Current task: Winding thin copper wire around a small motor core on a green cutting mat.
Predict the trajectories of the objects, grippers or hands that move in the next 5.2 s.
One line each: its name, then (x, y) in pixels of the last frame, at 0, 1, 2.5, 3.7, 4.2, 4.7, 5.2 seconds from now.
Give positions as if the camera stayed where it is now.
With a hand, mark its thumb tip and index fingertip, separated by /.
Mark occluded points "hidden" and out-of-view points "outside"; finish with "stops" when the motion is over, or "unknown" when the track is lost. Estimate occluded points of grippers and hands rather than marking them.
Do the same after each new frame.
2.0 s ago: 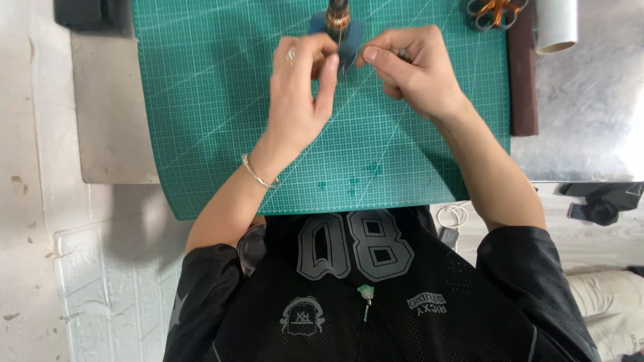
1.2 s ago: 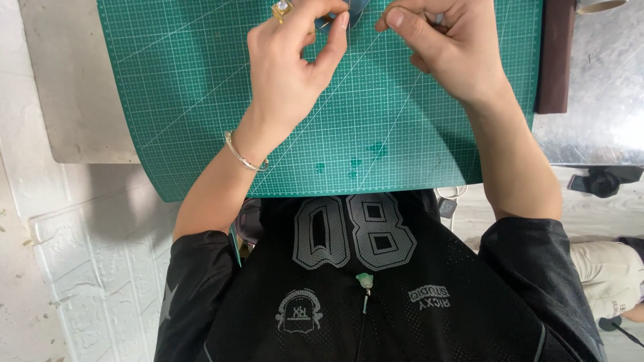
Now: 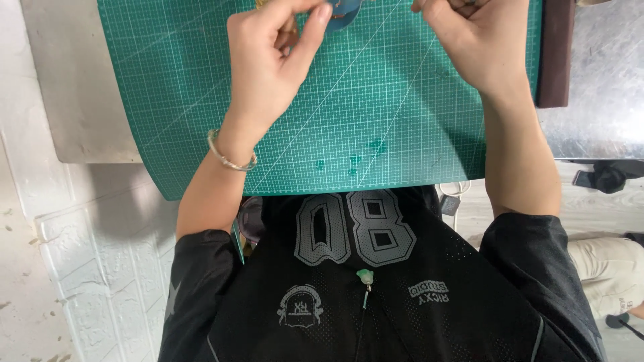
thin copper wire: (370, 3) (360, 23) (367, 27) (361, 18) (359, 8) (359, 9) (354, 31)
left hand: (326, 11)/(328, 11) (371, 68)/(373, 66) (335, 63)/(338, 93) (328, 29)/(335, 47) (305, 25)/(310, 51) (296, 21)/(302, 48) (361, 78)/(364, 91)
right hand: outside/(424, 9) (369, 24)/(358, 31) (391, 7)/(383, 29) (395, 10)/(390, 33) (402, 14)/(397, 32) (405, 16)/(406, 38) (356, 53)/(353, 72)

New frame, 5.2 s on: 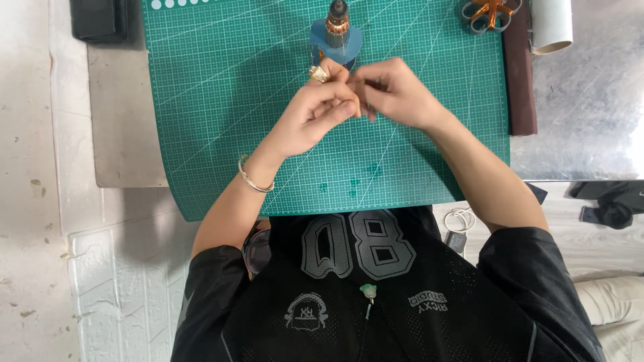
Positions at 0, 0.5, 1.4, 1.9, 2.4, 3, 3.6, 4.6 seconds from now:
thin copper wire: (349, 72) (351, 70) (354, 58) (354, 52) (367, 43) (348, 72) (352, 62) (345, 67)
left hand: (354, 105)/(358, 116) (358, 95)/(355, 85) (317, 72)/(326, 86) (305, 68)/(315, 86) (306, 88)/(316, 103) (365, 105)/(370, 104) (329, 72)/(333, 75) (349, 92)/(354, 95)
right hand: (352, 89)/(350, 103) (375, 54)/(376, 66) (388, 53)/(393, 68) (396, 48)/(401, 65) (390, 57)/(390, 66) (362, 62)/(351, 70) (374, 54)/(375, 68) (358, 70)/(349, 72)

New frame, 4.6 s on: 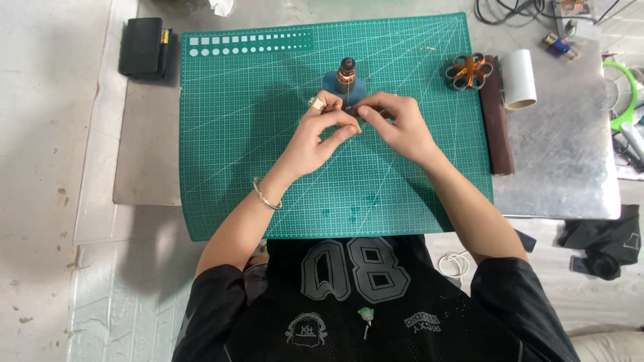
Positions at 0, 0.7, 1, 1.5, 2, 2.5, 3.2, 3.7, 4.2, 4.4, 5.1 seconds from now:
thin copper wire: (352, 109) (363, 100) (360, 103) (354, 112) (356, 110) (361, 104) (355, 115) (352, 107) (362, 104) (361, 103) (352, 113)
left hand: (355, 128)/(360, 130) (342, 113)/(344, 119) (331, 113)/(339, 123) (357, 137)/(359, 141) (362, 131)/(365, 129) (336, 109)/(341, 116) (354, 134)/(359, 144) (362, 132)/(363, 135) (337, 107)/(340, 117) (328, 109)/(334, 123) (360, 139)/(364, 142)
right hand: (362, 112)/(355, 114) (386, 96)/(378, 102) (392, 101)/(385, 110) (357, 123)/(347, 129) (364, 107)/(357, 114) (386, 101)/(382, 114) (358, 133)/(347, 138) (360, 111)/(354, 118) (389, 99)/(386, 113) (391, 102)/(389, 114) (358, 123)/(349, 126)

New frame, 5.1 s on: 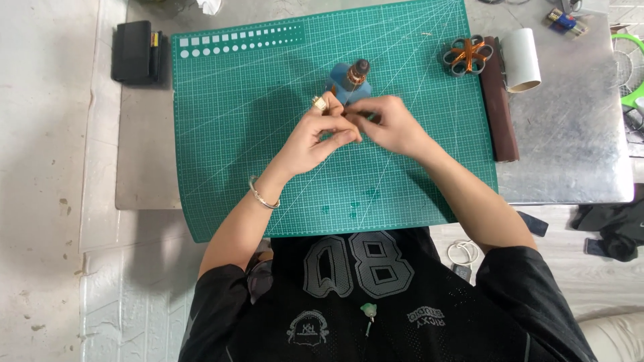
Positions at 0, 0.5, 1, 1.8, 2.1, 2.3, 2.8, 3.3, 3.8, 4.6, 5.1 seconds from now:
thin copper wire: (345, 109) (348, 103) (348, 98) (350, 90) (358, 104) (347, 114) (345, 104) (354, 103) (352, 98) (348, 106) (346, 98)
left hand: (354, 135)/(359, 138) (353, 126)/(361, 124) (324, 104)/(324, 111) (296, 104)/(294, 119) (315, 128)/(322, 137) (339, 140)/(345, 147) (355, 137)/(359, 137) (347, 122)/(344, 118) (317, 105)/(318, 118) (355, 132)/(356, 133) (338, 112)/(332, 100)
right hand: (352, 118)/(344, 121) (354, 101)/(350, 113) (370, 88)/(374, 103) (399, 85)/(409, 102) (373, 108)/(368, 119) (350, 130)/(348, 139) (353, 99)/(345, 105) (363, 97)/(363, 109) (385, 93)/(390, 105) (356, 101)/(356, 107) (358, 96)/(357, 107)

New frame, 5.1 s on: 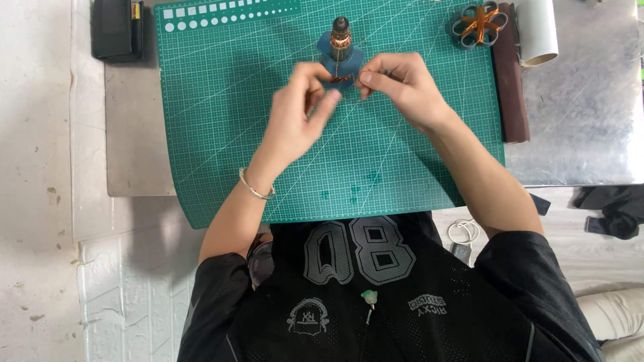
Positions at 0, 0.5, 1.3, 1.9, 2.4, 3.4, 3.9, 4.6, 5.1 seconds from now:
thin copper wire: (347, 77) (348, 74) (347, 90) (352, 93) (354, 81) (354, 82) (344, 85) (354, 82) (348, 92)
left hand: (338, 94)/(331, 80) (301, 86)/(301, 112) (358, 122)/(360, 130) (363, 118)/(358, 117) (328, 86)/(331, 91) (329, 98)/(336, 108) (357, 108)/(352, 110) (325, 92)/(328, 97) (351, 124)/(357, 134)
right hand: (360, 76)/(359, 88) (380, 67)/(380, 82) (353, 100)/(344, 110) (362, 81)/(359, 95) (378, 82)/(383, 97) (373, 76)/(374, 89) (354, 81)/(344, 86) (384, 78)/(388, 92) (349, 112)/(347, 123)

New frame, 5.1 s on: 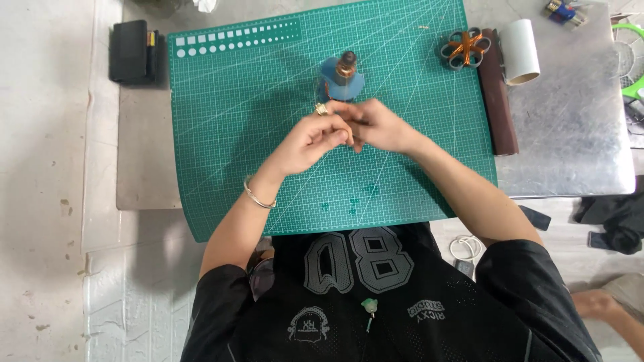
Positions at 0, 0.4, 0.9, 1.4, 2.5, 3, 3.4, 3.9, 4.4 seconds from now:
thin copper wire: (345, 109) (340, 106) (350, 94) (346, 113) (345, 98) (340, 108) (336, 105) (347, 97) (353, 100)
left hand: (348, 137)/(354, 146) (353, 129)/(355, 131) (327, 110)/(332, 105) (336, 131)/(342, 140) (319, 105)/(322, 117) (345, 130)/(349, 136) (351, 125)/(345, 129) (331, 108)/(331, 108) (325, 121)/(330, 133)
right hand: (347, 127)/(345, 137) (347, 107)/(341, 114) (367, 89)/(363, 99) (352, 118)/(345, 126) (372, 92)/(368, 105) (345, 122)/(342, 131) (343, 110)/(337, 111) (364, 95)/(360, 105) (371, 99)/(366, 110)

